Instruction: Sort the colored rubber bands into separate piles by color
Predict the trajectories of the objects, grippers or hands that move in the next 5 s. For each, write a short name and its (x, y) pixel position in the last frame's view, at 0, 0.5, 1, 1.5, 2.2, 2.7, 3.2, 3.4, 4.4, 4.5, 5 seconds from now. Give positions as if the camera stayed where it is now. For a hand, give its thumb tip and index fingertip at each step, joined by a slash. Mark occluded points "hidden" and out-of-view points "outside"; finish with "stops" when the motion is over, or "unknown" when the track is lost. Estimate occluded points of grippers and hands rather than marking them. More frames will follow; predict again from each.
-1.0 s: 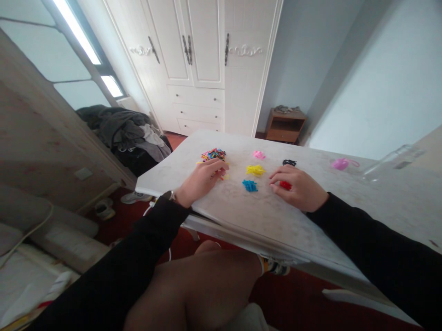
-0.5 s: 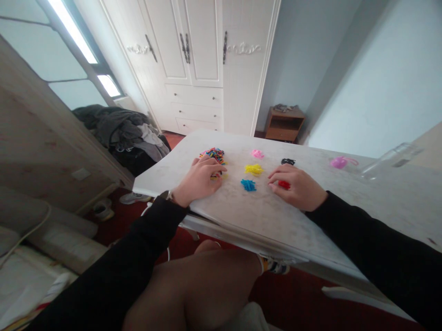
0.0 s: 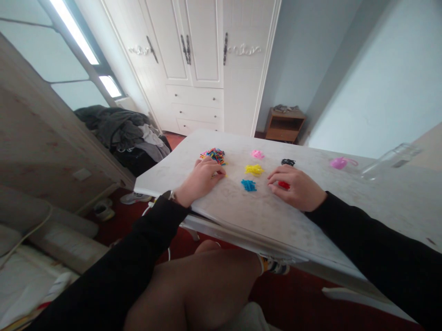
yellow rubber band: (224, 174) (225, 169) (247, 169) (266, 179) (259, 169) (255, 167) hidden hidden hidden hidden hidden
black rubber band: hidden hidden (250, 177) (268, 181) hidden hidden hidden (272, 176) (289, 161) hidden hidden
pink rubber band: hidden hidden hidden hidden (279, 171) (280, 169) (275, 171) (271, 177) (268, 173) (268, 173) (271, 178)
left hand: (223, 175)/(224, 177) (223, 171)/(224, 175) (255, 171)/(244, 176) (279, 181)/(264, 186) (259, 168)/(255, 171) (251, 164)/(254, 167) (268, 174)/(266, 175) (272, 181)/(270, 179) (265, 178)/(265, 182) (265, 178)/(265, 182) (265, 181)/(271, 185)
right hand: (271, 186)/(269, 189) (271, 185)/(268, 189) (266, 184)/(262, 182) (264, 184)/(266, 184) (278, 173)/(275, 176) (280, 169)/(278, 172) (273, 172)/(275, 172) (271, 176)/(273, 175) (291, 157)/(291, 158) (294, 153)/(293, 157) (271, 182)/(271, 180)

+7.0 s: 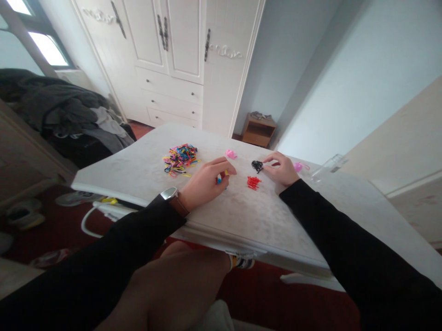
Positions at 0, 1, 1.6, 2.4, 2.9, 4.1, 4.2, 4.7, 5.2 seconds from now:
left hand: (224, 177)/(234, 179) (224, 177)/(233, 180) (214, 170)/(221, 172) (179, 164)/(180, 165) (178, 164)/(178, 165) (176, 159)/(176, 159) (177, 159)/(177, 157) (178, 162)/(182, 156) (183, 160)/(185, 154)

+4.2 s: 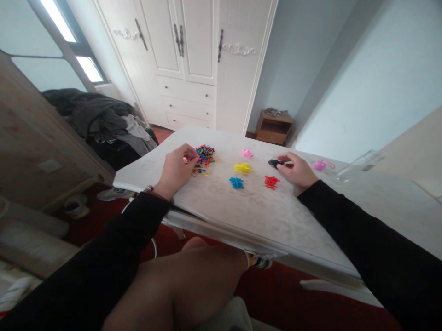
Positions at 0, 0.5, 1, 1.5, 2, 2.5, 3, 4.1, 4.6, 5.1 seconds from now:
black rubber band: hidden hidden (201, 158) (238, 177) (243, 176) (279, 161) (278, 163) hidden hidden hidden
pink rubber band: hidden hidden hidden hidden hidden hidden hidden (242, 180) (245, 180) (251, 179)
black and yellow rubber bands: hidden hidden (201, 159) (236, 179) (240, 178) stops
left hand: (196, 159)/(197, 157) (198, 162)/(201, 156) (202, 160)/(204, 154) (234, 178)/(237, 179) (238, 179)/(239, 179) (238, 177)/(241, 179) (238, 177)/(241, 179) (240, 181)/(242, 176) (239, 180)/(242, 178) (239, 181)/(240, 180)
right hand: (277, 166)/(276, 160) (277, 165)/(276, 159) (279, 162)/(277, 158) (254, 191)/(247, 182) (258, 188)/(250, 182) (283, 158)/(279, 161) (286, 158)/(282, 159) (251, 192)/(242, 187) (255, 186)/(248, 187) (258, 181)/(252, 186)

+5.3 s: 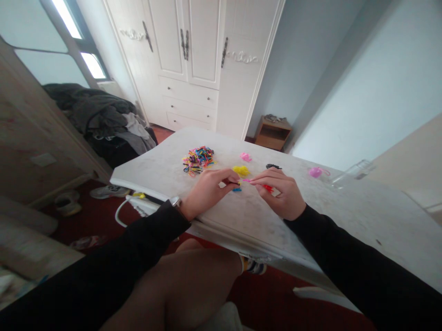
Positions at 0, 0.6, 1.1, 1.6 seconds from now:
pink rubber band: (247, 181) (255, 162) (248, 158) hidden
right hand: (256, 184)/(250, 188) (262, 168)/(255, 167) (257, 160)/(250, 162) (245, 188)/(240, 186)

